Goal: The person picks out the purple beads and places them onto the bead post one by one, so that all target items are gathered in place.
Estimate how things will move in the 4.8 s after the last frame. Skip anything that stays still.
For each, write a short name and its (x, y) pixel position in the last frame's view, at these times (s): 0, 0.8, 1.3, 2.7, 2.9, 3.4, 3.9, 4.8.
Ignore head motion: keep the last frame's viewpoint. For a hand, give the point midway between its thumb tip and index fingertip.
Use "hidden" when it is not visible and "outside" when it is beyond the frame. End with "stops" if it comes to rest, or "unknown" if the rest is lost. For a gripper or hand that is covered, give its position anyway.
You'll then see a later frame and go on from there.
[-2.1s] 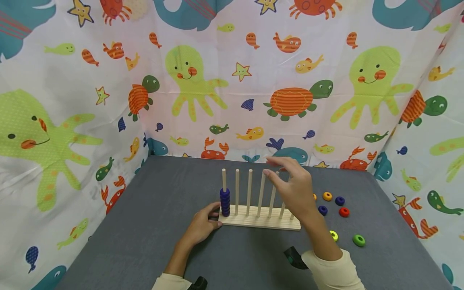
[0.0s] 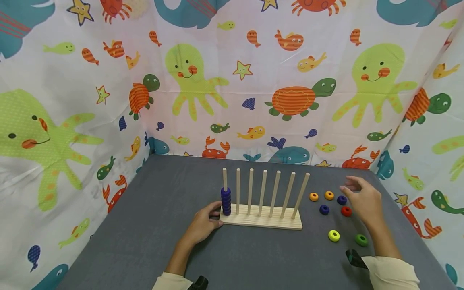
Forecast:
purple bead: (341, 200) (341, 200) (341, 199) (348, 195) (345, 191) (334, 181) (323, 171) (292, 166)
right hand: (343, 181) (342, 194) (341, 197) (346, 192) (343, 189) (333, 179) (322, 169) (294, 167)

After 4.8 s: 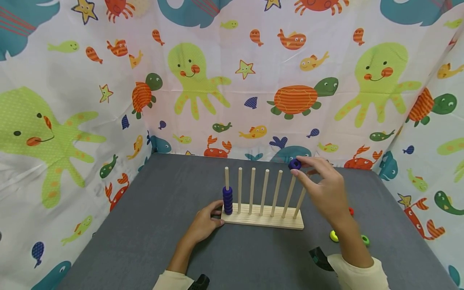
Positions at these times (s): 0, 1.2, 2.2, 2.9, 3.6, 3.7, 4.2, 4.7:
purple bead: (294, 165) (246, 171) (229, 168) (227, 185) stops
right hand: (296, 166) (248, 171) (231, 168) (229, 167) (248, 163) (254, 163) (285, 163) (314, 168)

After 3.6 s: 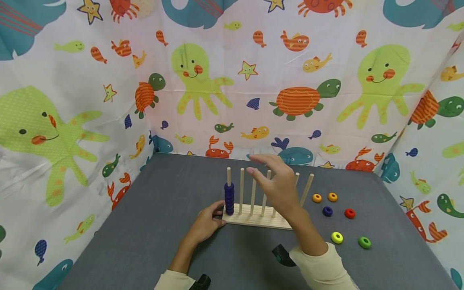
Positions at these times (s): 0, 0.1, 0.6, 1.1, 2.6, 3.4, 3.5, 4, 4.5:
right hand: (251, 164) (256, 164) (288, 164) (316, 170) (329, 201) (327, 209) (327, 209) (327, 206) (328, 199)

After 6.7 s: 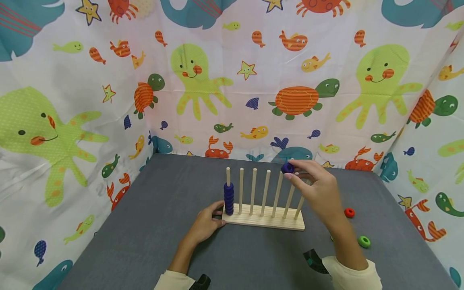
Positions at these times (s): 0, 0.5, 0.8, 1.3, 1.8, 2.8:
purple bead: (288, 168) (265, 169) (251, 169) (237, 170) (231, 169) (228, 182)
right hand: (289, 170) (267, 171) (254, 170) (241, 170) (233, 169) (233, 166)

